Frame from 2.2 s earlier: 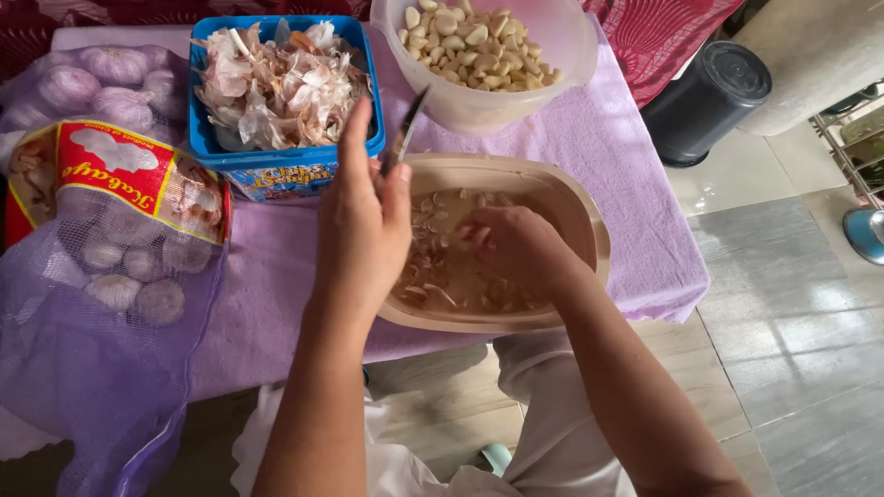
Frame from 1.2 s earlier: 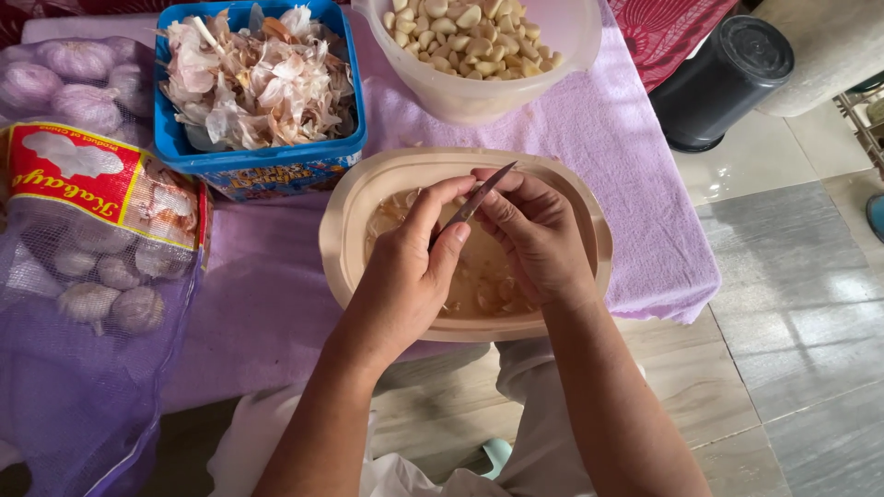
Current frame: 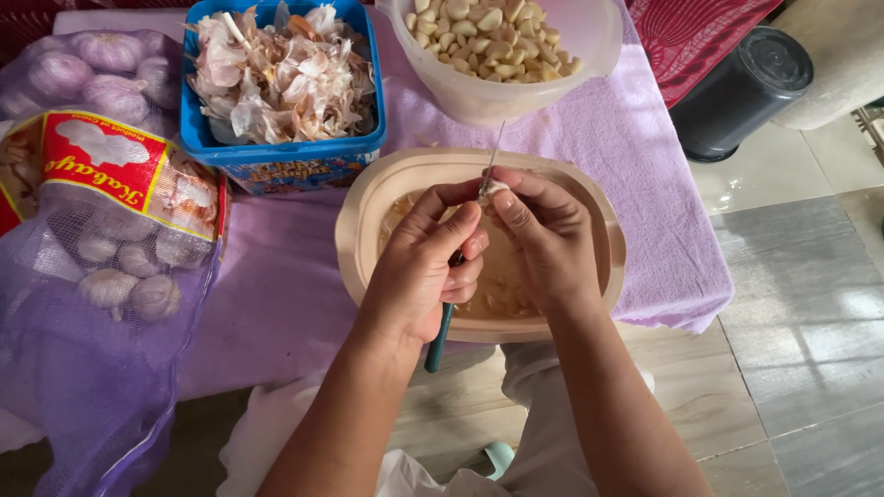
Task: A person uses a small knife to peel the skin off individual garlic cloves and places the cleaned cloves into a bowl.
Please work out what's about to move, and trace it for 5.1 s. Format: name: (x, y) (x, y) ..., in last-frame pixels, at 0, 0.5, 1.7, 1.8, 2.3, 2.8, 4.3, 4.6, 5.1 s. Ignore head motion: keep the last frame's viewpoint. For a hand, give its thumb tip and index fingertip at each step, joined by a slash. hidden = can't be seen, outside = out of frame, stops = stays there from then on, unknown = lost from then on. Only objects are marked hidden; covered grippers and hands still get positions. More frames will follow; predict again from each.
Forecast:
small knife with teal handle: (470, 228) (437, 219) (485, 219) (486, 219) (475, 226) (462, 234) hidden (491, 207) (498, 210)
garlic clove: (495, 192) (498, 189) (498, 183) (497, 183) (502, 181) (500, 179) (503, 174) stops
left hand: (477, 203)/(486, 186) (445, 191)/(451, 171) (486, 224)/(496, 177) (486, 225)/(498, 178) (476, 216)/(494, 178) (468, 211)/(481, 174) (350, 118)/(353, 74) (495, 209)/(508, 154) (498, 211)/(519, 164)
right hand: (497, 191)/(498, 172) (519, 186)/(507, 170) (520, 185)/(512, 171) (519, 186)/(513, 173) (523, 183)/(509, 166) (519, 188)/(508, 154) (515, 184)/(508, 162) (516, 187)/(509, 159) (516, 192)/(514, 164)

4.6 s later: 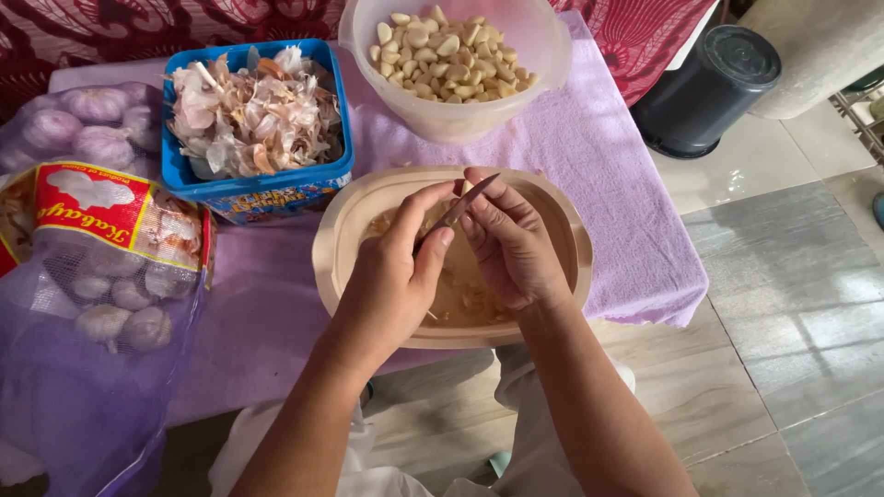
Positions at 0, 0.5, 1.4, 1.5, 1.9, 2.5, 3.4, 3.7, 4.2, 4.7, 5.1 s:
small knife with teal handle: (445, 221) (451, 223) (408, 220) (406, 234) (396, 228) (413, 236) (440, 221) (441, 215) (447, 212) (445, 218) (417, 204)
garlic clove: (467, 188) (472, 190) (496, 131) (496, 55) hidden hidden hidden hidden hidden hidden hidden
left hand: (447, 223)/(456, 171) (452, 225)/(467, 180) (402, 231)/(416, 212) (403, 245)/(417, 222) (392, 240)/(395, 213) (422, 238)/(425, 202) (444, 228)/(454, 185) (445, 226)/(454, 188) (445, 220)/(453, 200) (439, 222)/(454, 206) (412, 210)/(424, 188)
right hand: (478, 200)/(471, 174) (480, 205)/(477, 178) (498, 143)/(505, 122) (492, 68)/(498, 50) (442, 202)/(432, 205) (443, 204)/(448, 190) (467, 204)/(458, 191) (462, 210)/(454, 203) (464, 202)/(454, 201) (460, 206)/(458, 188) (456, 230)/(456, 196)

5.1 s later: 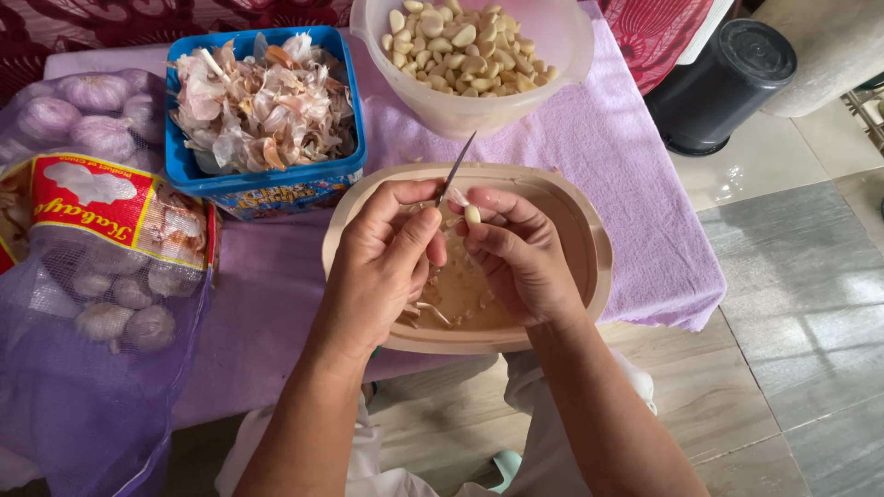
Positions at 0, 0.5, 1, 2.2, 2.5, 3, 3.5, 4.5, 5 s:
small knife with teal handle: (438, 204) (462, 227) (460, 229) (472, 239) (467, 230) (473, 237) (466, 229) (468, 228) (474, 233)
garlic clove: (471, 214) (476, 203) (483, 207) (494, 199) (496, 198) (496, 199) (492, 201) (492, 206) (495, 198)
left hand: (434, 211)/(445, 188) (461, 241)/(469, 199) (457, 242)/(475, 205) (472, 254)/(485, 201) (467, 243)/(487, 203) (480, 244)/(495, 190) (463, 236)/(481, 198) (464, 232)/(483, 206) (472, 242)/(490, 194)
right hand: (475, 232)/(475, 195) (483, 216)/(481, 191) (494, 209)/(489, 193) (505, 213)/(507, 186) (503, 213)/(509, 191) (500, 209)/(509, 182) (500, 209)/(508, 185) (501, 209)/(508, 181) (501, 208)/(514, 170)

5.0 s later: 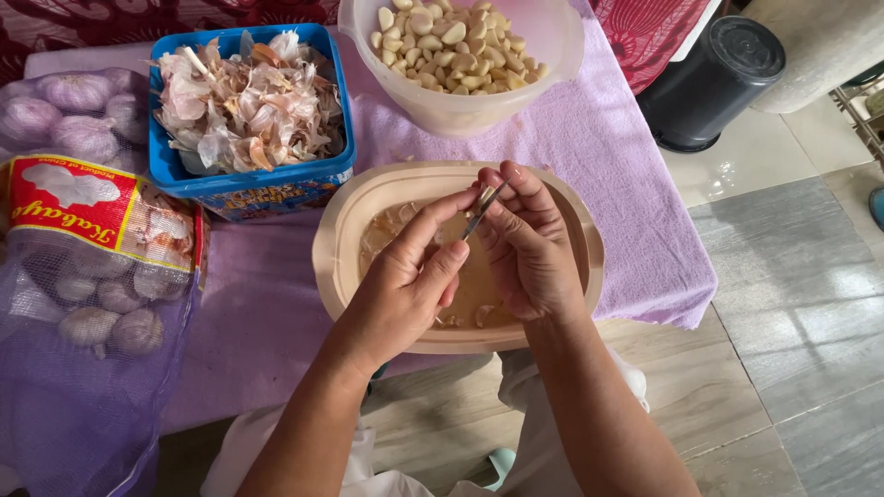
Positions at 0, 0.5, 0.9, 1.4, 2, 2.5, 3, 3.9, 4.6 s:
small knife with teal handle: (466, 233) (464, 228) (432, 211) (397, 236) (391, 238) (427, 223) (450, 231) stops
garlic clove: hidden hidden hidden hidden hidden (459, 201) (476, 196) (462, 219) (469, 212)
left hand: (463, 242)/(481, 193) (458, 239)/(482, 194) (426, 220)/(444, 171) (391, 249)/(400, 216) (381, 256)/(404, 232) (420, 230)/(443, 178) (453, 246)/(468, 191) (452, 244)/(467, 201) (452, 235)/(468, 202)
right hand: (493, 207)/(505, 169) (491, 205)/(501, 162) (497, 199)/(504, 160) (472, 73)/(460, 40) (434, 274)/(430, 264) (469, 197)/(460, 186) (486, 208)/(467, 178) (480, 209)/(464, 191) (482, 209)/(463, 190)

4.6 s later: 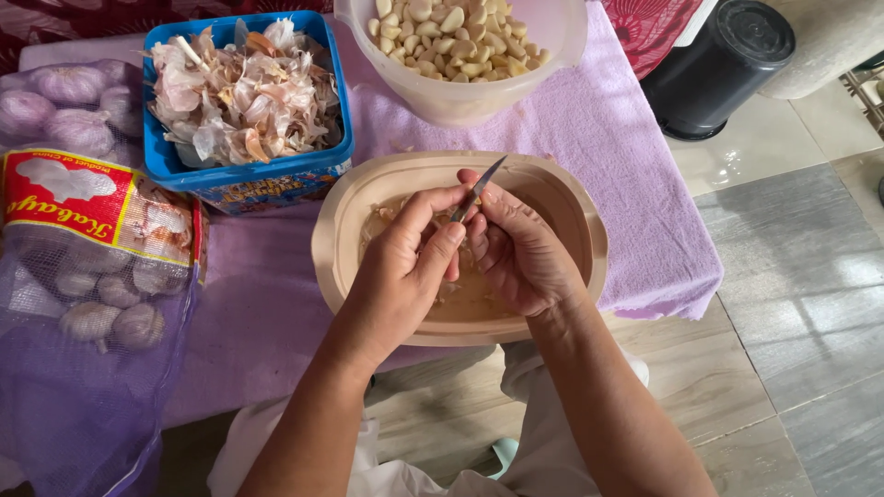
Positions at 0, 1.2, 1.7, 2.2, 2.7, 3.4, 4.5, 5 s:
small knife with teal handle: (459, 215) (387, 190) (455, 222) (461, 216) (422, 198) (454, 221) (449, 231) (421, 222)
left hand: (457, 225)/(473, 192) (388, 191)/(398, 152) (456, 232)/(462, 176) (462, 227)/(479, 179) (419, 206)/(433, 170) (456, 233)/(473, 188) (451, 227)/(472, 197) (426, 214)/(436, 171)
right hand: (486, 198)/(467, 179) (474, 213)/(460, 185) (482, 196)/(473, 168) (481, 205)/(467, 201) (469, 206)/(453, 186) (488, 193)/(477, 184) (498, 197)/(492, 164) (488, 199)/(488, 158)

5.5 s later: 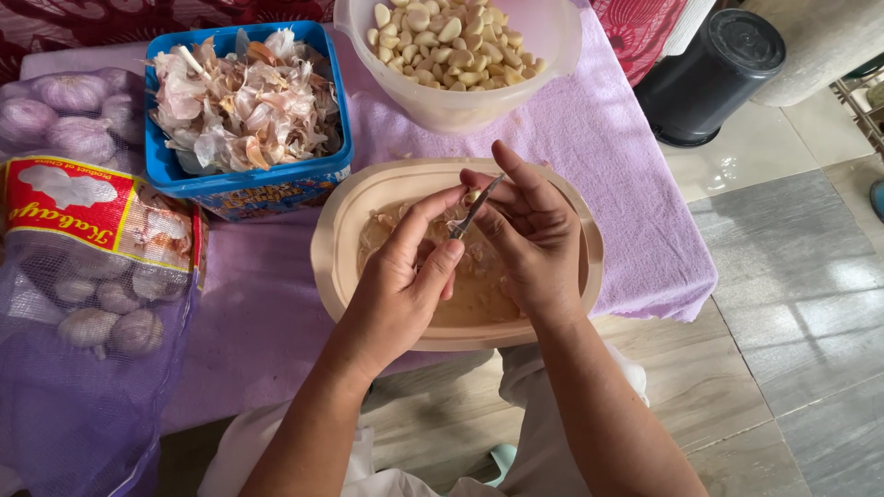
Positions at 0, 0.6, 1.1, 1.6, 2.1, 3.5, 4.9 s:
small knife with teal handle: (457, 233) (451, 225) (454, 225) (456, 226) (421, 235) (407, 254) (361, 209)
garlic clove: (472, 199) (469, 202) (473, 194) (479, 192) (486, 181) hidden hidden
left hand: (458, 245)/(466, 188) (456, 226)/(467, 176) (454, 224)/(464, 187) (457, 227)/(467, 188) (427, 216)/(440, 172) (383, 269)/(398, 264) (363, 221)/(364, 203)
right hand: (471, 210)/(499, 148) (461, 208)/(496, 147) (476, 198)/(492, 161) (486, 199)/(491, 167) (498, 193)/(502, 160) (467, 79)/(474, 47) (425, 297)/(419, 289)

